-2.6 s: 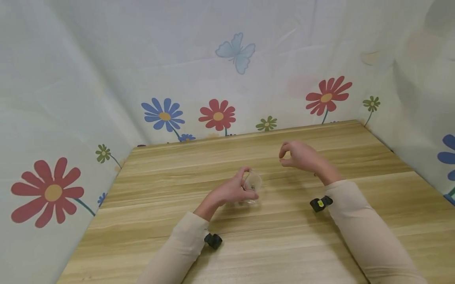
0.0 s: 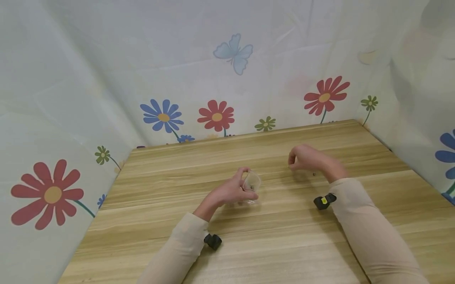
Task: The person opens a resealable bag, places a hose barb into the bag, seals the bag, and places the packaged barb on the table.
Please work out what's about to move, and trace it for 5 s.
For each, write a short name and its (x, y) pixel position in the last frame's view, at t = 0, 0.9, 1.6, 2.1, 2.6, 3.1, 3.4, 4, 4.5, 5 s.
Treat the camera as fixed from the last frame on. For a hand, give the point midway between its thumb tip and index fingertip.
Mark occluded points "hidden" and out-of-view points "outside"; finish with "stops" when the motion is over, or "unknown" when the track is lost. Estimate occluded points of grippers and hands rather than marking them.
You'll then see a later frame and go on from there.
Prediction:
small metal hose barb: (290, 167) (270, 175) (261, 178) (257, 181) (253, 182) hidden hidden hidden hidden hidden
right hand: (285, 167) (265, 173) (257, 177) (253, 180) (249, 180) (249, 181) (249, 181) (258, 172) (276, 167) (300, 168)

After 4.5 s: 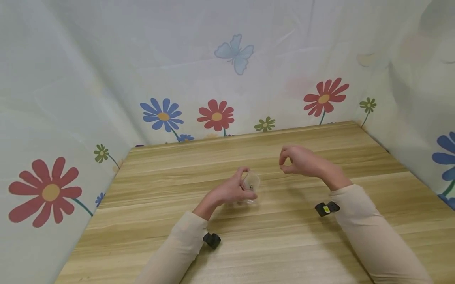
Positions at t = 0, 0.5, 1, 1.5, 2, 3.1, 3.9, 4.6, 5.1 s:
small metal hose barb: (313, 174) (313, 174) (313, 174) (313, 175) (312, 175) (286, 173) (262, 181) (252, 182) hidden
right hand: (275, 168) (299, 168) (309, 171) (309, 171) (310, 171) (282, 173) (259, 180) (249, 181) (249, 182)

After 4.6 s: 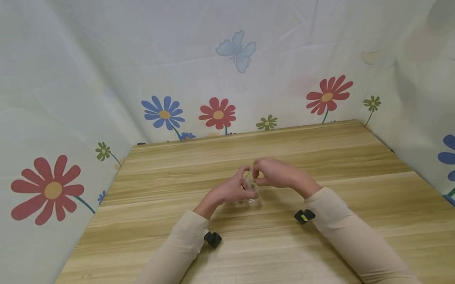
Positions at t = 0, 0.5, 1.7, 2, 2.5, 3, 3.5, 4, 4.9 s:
clear resealable bag: (252, 188) (251, 188) (251, 188) (251, 188) (251, 188) (253, 188) (251, 194) (253, 196) (253, 171)
left hand: (249, 180) (249, 180) (250, 180) (250, 180) (249, 181) (243, 179) (244, 177) (242, 176) (234, 160)
right hand: (251, 180) (250, 181) (249, 179) (250, 183) (251, 188) (258, 190) (258, 189) (268, 179) (264, 153)

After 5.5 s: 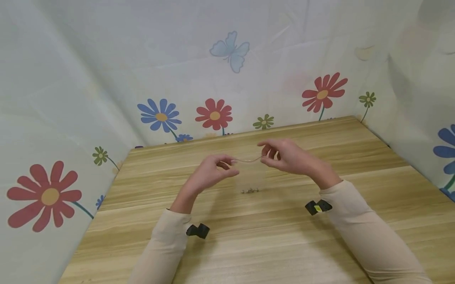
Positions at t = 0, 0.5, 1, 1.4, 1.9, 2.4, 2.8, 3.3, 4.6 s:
left hand: (234, 167) (241, 161) (243, 161) (243, 161) (243, 161) (243, 162) (241, 161) (239, 160) (234, 161)
right hand: (254, 156) (246, 162) (246, 162) (246, 163) (245, 164) (246, 164) (248, 162) (251, 161) (256, 159)

